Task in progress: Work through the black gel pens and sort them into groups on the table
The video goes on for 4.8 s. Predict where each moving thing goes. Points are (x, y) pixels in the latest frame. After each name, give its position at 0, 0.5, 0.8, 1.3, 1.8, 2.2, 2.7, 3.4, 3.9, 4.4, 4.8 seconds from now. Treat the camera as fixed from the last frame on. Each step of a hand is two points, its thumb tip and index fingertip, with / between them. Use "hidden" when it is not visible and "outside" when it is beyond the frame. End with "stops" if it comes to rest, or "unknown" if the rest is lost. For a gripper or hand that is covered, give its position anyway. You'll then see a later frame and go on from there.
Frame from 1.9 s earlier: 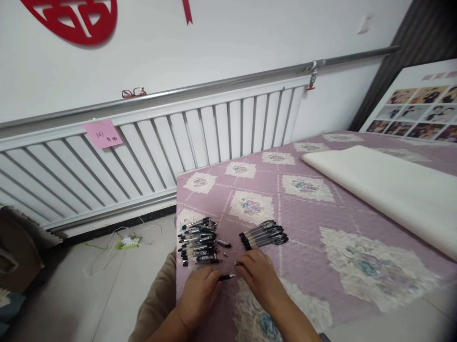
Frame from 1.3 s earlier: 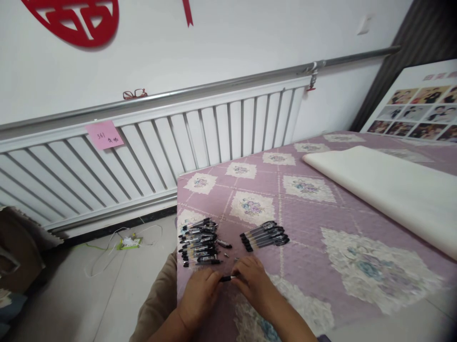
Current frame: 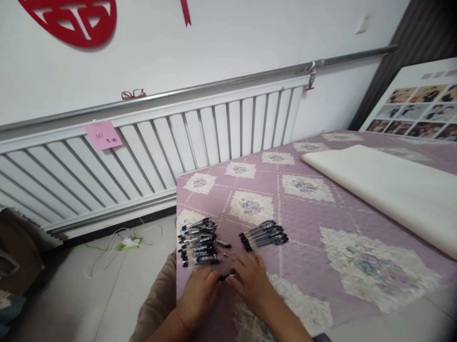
black gel pen: (220, 278) (219, 276) (218, 275) (217, 275) (216, 274) (214, 276) (201, 280) (207, 274) (208, 270) stops
black gel pen: (270, 241) (270, 241) (270, 241) (270, 241) (270, 241) (270, 241) (270, 241) (270, 241) (271, 242) (272, 251) (272, 261)
clear pen cap with black clip: hidden (240, 261) (240, 261) (240, 261) (237, 261) (235, 262) (210, 271) hidden hidden hidden hidden
left hand: (216, 282)/(221, 280) (216, 278)/(220, 277) (215, 277)/(220, 272) (216, 277)/(220, 273) (215, 277)/(219, 272) (213, 277)/(218, 263) (198, 280)/(199, 261) (200, 277)/(205, 271) (202, 275)/(206, 271) (203, 275)/(207, 271) (205, 279)/(211, 276)
right hand: (228, 277)/(230, 273) (242, 268)/(242, 267) (251, 260)/(251, 262) (238, 270)/(235, 269) (241, 263)/(237, 263) (240, 265)/(236, 266) (213, 270)/(208, 270) (230, 272)/(226, 269) (247, 249)/(244, 247) (260, 256)/(259, 254) (266, 269)/(258, 258)

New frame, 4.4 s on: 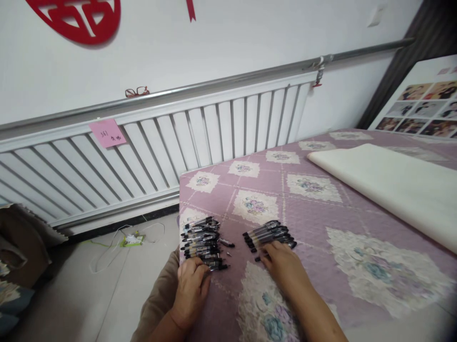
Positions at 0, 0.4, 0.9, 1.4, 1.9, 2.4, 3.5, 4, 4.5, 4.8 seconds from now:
black gel pen: (276, 252) (277, 262) (244, 286) (244, 286) (244, 286) (242, 284) (226, 287) (221, 283) (222, 285) (223, 287)
clear pen cap with black clip: hidden hidden hidden hidden hidden (257, 285) (235, 289) (248, 272) (240, 272) (238, 271)
left hand: (206, 274)/(210, 270) (209, 278)/(214, 275) (215, 291)/(221, 282) (219, 290)/(224, 285) (221, 289)/(226, 283) (216, 283)/(218, 285) (218, 290)/(221, 288) (214, 285)/(218, 284) (216, 288)/(219, 288) (217, 289)/(220, 288)
right hand: (264, 256)/(263, 254) (270, 269)/(262, 258) (239, 266)/(233, 263) (231, 250)/(231, 248) (244, 249)/(240, 244) (259, 272)/(256, 270) (230, 284)/(230, 288) (250, 274)/(252, 272) (240, 279)/(240, 282) (233, 282)/(232, 284)

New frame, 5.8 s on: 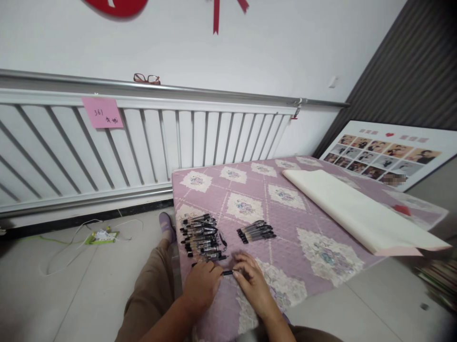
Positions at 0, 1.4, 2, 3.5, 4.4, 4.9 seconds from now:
black gel pen: (223, 274) (223, 274) (223, 272) (210, 272) (207, 264) (205, 263)
clear pen cap with black clip: hidden (239, 261) (240, 259) (241, 261) (239, 259) (231, 255)
left hand: (220, 276)/(221, 274) (219, 276)/(223, 273) (217, 275)/(223, 271) (204, 276)/(210, 265) (197, 266)/(199, 268) (196, 266)/(199, 262)
right hand: (235, 271)/(233, 271) (235, 271)/(234, 266) (237, 269)/(236, 267) (243, 264)/(242, 261) (245, 264)/(241, 258) (236, 261)/(233, 257)

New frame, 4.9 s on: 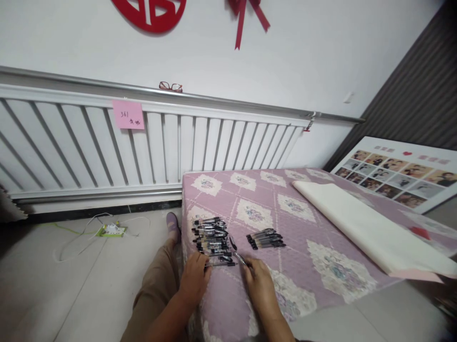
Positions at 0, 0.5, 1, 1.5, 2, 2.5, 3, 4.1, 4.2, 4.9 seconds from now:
black gel pen: (270, 246) (270, 246) (270, 246) (270, 247) (267, 254) (264, 259) (252, 270) (236, 284) stops
clear pen cap with black clip: (241, 259) (229, 257) hidden hidden hidden hidden hidden hidden hidden hidden
clear pen cap with black clip: hidden hidden hidden hidden hidden hidden hidden (247, 278) (248, 279) (255, 270)
left hand: (206, 267)/(209, 263) (205, 266)/(208, 262) (204, 266)/(207, 257) (230, 296)/(232, 295) (226, 292)/(234, 287) (227, 292)/(234, 287) (225, 290)/(230, 271) (227, 289)/(233, 284) (228, 289)/(233, 287) (227, 287)/(233, 282)
right hand: (246, 266)/(243, 262) (233, 265)/(228, 262) (234, 259)/(230, 255) (269, 254)/(269, 246) (266, 255)/(268, 251) (263, 259)/(264, 254) (251, 272)/(252, 267) (242, 275)/(240, 270) (243, 276)/(241, 270) (251, 268)/(249, 264)

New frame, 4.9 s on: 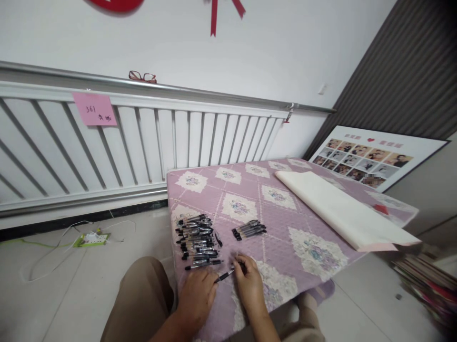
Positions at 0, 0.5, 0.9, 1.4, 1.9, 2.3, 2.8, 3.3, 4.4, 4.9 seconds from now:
clear pen cap with black clip: (239, 263) (238, 253) stops
left hand: (212, 284)/(219, 278) (213, 283)/(219, 277) (213, 284)/(220, 278) (213, 285)/(220, 280) (213, 285)/(219, 280) (214, 284)/(220, 280) (217, 281)/(220, 276) (219, 279)/(221, 279) (215, 277)/(218, 275) (212, 276)/(220, 269)
right hand: (236, 261)/(234, 258) (241, 263)/(238, 267) (230, 266)/(235, 282) (231, 270)/(233, 280) (229, 267)/(238, 280) (230, 276)/(229, 269) (229, 268)/(239, 278) (229, 271)/(234, 278) (240, 260)/(240, 266) (237, 263)/(233, 261)

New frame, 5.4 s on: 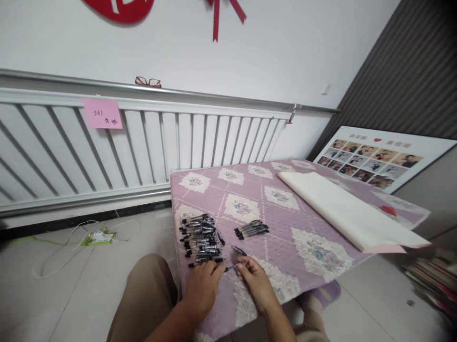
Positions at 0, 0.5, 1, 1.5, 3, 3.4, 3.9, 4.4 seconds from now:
black gel pen: (224, 271) (217, 272) (216, 270) (212, 266) (210, 264) stops
black gel pen: (254, 234) (254, 234) (254, 234) (254, 234) (254, 234) (254, 234) (256, 236) (254, 247)
clear pen cap with black clip: (240, 251) (240, 251) (240, 251) (240, 251) (225, 257) hidden hidden hidden
left hand: (216, 274)/(225, 265) (219, 278)/(229, 269) (216, 276)/(226, 266) (211, 273)/(218, 263) (202, 265)/(205, 264) (211, 275)/(218, 274) stops
right hand: (236, 263)/(236, 261) (235, 263)/(233, 262) (239, 260)/(238, 261) (229, 268)/(228, 268) (231, 262)/(224, 258) (244, 248)/(242, 241) (245, 244)/(246, 235) (245, 249)/(248, 242)

